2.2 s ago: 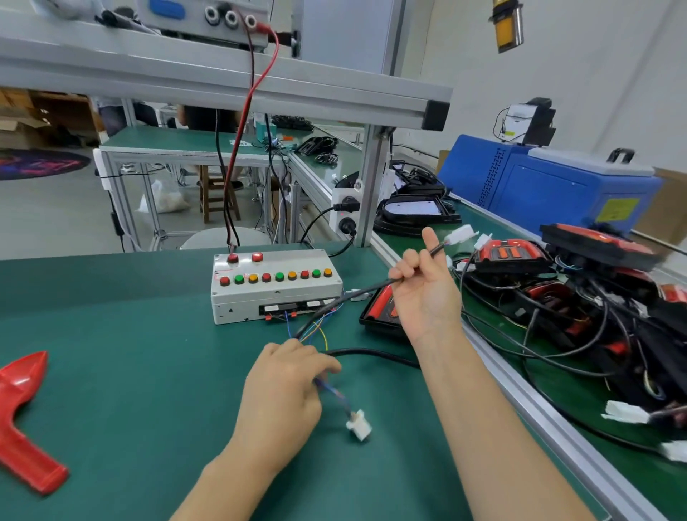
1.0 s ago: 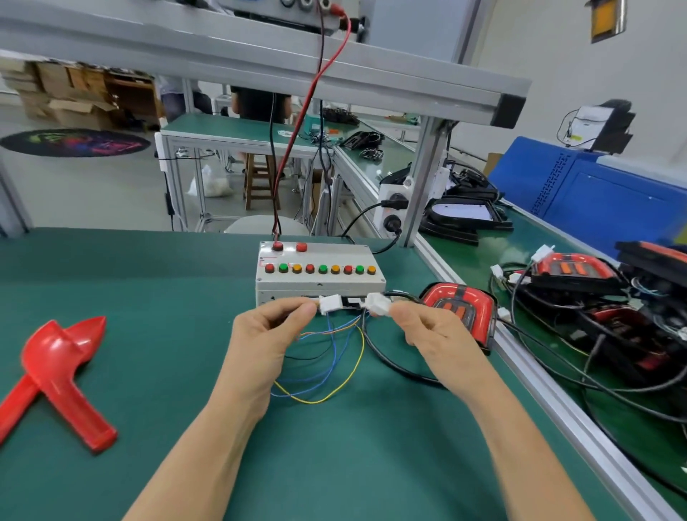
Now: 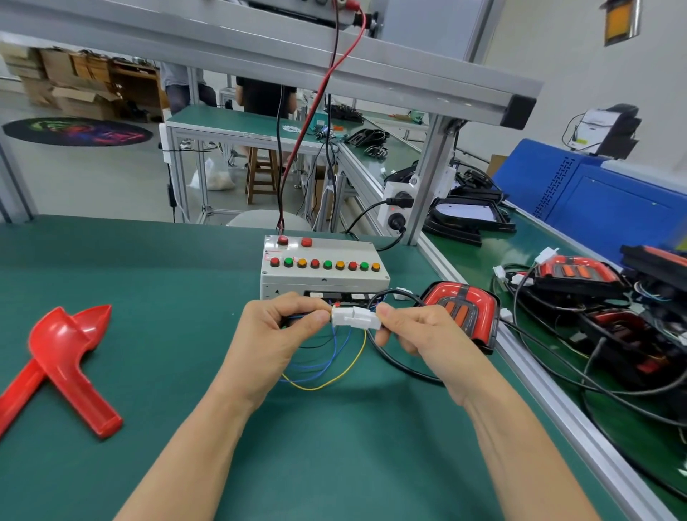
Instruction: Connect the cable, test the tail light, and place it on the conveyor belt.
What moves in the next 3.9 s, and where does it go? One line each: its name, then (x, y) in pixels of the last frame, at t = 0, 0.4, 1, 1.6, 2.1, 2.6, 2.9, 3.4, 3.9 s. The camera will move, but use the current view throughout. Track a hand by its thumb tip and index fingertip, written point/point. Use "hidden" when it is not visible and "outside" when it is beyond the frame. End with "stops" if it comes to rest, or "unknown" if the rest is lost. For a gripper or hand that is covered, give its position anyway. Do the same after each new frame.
red and black tail light: (460, 312) (460, 312) (456, 312) (531, 295) (434, 305) stops
colored test wires with white connector: (320, 349) (319, 351) (340, 335) (332, 337) (312, 346) stops
black tail light cable with white plug: (389, 354) (392, 295) (401, 366) (395, 379) (389, 399) stops
left hand: (326, 316)/(337, 314) (327, 315)/(337, 315) (326, 342)/(345, 350) (300, 340)/(316, 359) (311, 320)/(330, 325) (257, 282)/(277, 246) (260, 269)/(278, 253) (256, 270)/(274, 252) (263, 280)/(277, 254)
right hand: (380, 302)/(377, 349) (363, 308)/(354, 349) (457, 313)/(468, 322) (531, 309)/(534, 304) (439, 317)/(437, 310) (487, 308)/(447, 304) stops

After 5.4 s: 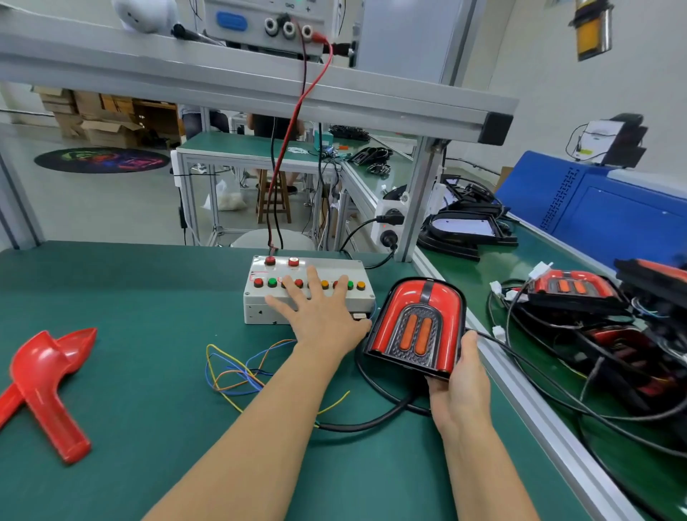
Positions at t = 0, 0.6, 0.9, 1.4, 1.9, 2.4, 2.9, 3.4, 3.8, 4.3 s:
red and black tail light: (418, 325) (421, 323) (418, 323) (421, 321) (426, 316) (427, 315) (429, 317) (427, 326) (428, 329) (422, 331)
left hand: (368, 315)/(342, 273) (367, 319)/(346, 274) (357, 324)/(346, 275) (351, 325)/(347, 278) (353, 321)/(346, 275) (357, 318)/(350, 273) (352, 316)/(350, 276) (348, 312)/(349, 276) (348, 312)/(348, 277) (350, 306)/(350, 277)
right hand: (464, 327)/(432, 329) (465, 327)/(432, 327) (463, 328)/(435, 326) (467, 328)/(441, 323) (472, 325)/(444, 319) (470, 321)/(442, 320) (475, 327)/(446, 321) (472, 329)/(448, 331) (471, 331)/(447, 335) (464, 331)/(438, 330)

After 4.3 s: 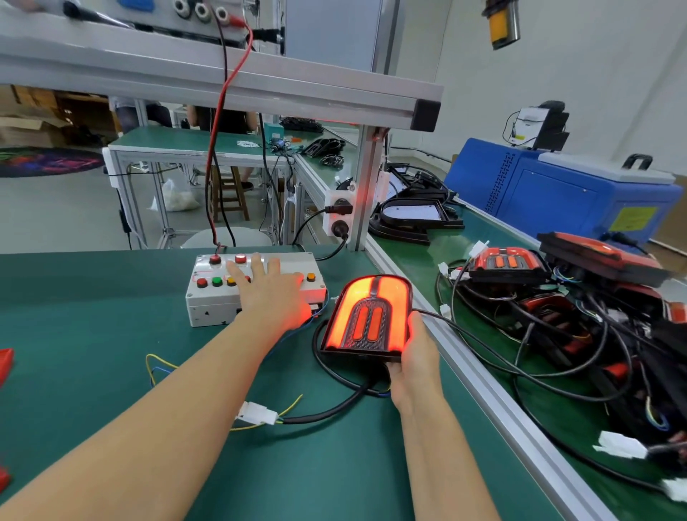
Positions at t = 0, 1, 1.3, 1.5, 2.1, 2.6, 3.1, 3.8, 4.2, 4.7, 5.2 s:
red and black tail light: (368, 316) (364, 319) (362, 320) (357, 326) (357, 326) (357, 326) (357, 326) (357, 326) (378, 321) (374, 323) (381, 321)
colored test wires with white connector: (163, 370) (163, 370) (211, 370) (206, 363) (214, 362) (219, 361) (212, 368) (211, 374) stops
black tail light cable with white plug: (331, 413) (331, 413) (326, 413) (319, 405) (313, 335) (310, 336) (304, 343) (328, 403) (326, 371) (347, 367) (361, 374)
left hand: (302, 299)/(301, 270) (255, 408)/(268, 374) (246, 422)/(265, 397) (243, 405)/(259, 384) (230, 389)/(247, 358) (232, 395)/(250, 385) (210, 373)/(223, 368) (316, 409)/(265, 438) (308, 340)/(316, 364) (347, 310)/(353, 321) (375, 338)/(369, 340)
right hand: (410, 312)/(386, 313) (407, 314)/(401, 304) (399, 312)/(405, 298) (317, 320)/(311, 311) (247, 398)/(252, 380) (237, 392)/(245, 403) (248, 381)/(262, 399) (334, 314)/(339, 309) (396, 320)/(396, 330) (393, 330)/(391, 333) (395, 328)/(396, 337)

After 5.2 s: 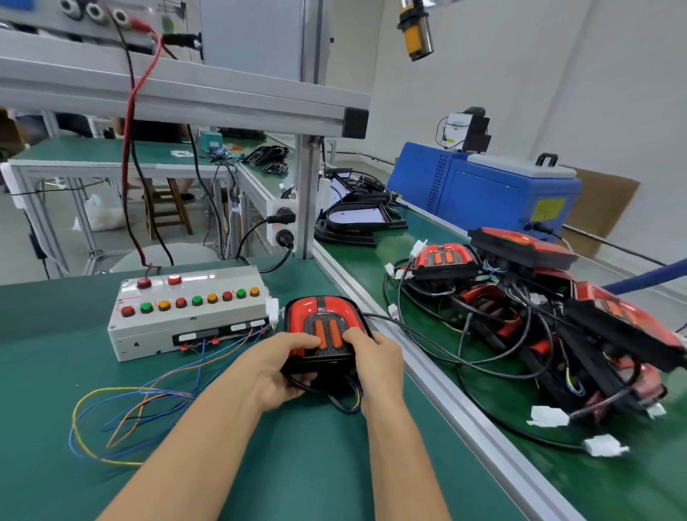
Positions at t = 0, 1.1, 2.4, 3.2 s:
red and black tail light: (325, 331) (557, 249) (612, 273) (599, 273)
black tail light cable with white plug: (311, 387) (492, 321) hidden hidden
left hand: (323, 348)/(317, 351) (527, 271)/(524, 268) (585, 279)/(571, 221) (559, 297)/(552, 256)
right hand: (343, 335)/(344, 344) (585, 254)/(631, 207) (627, 262)/(635, 260) (604, 269)/(626, 258)

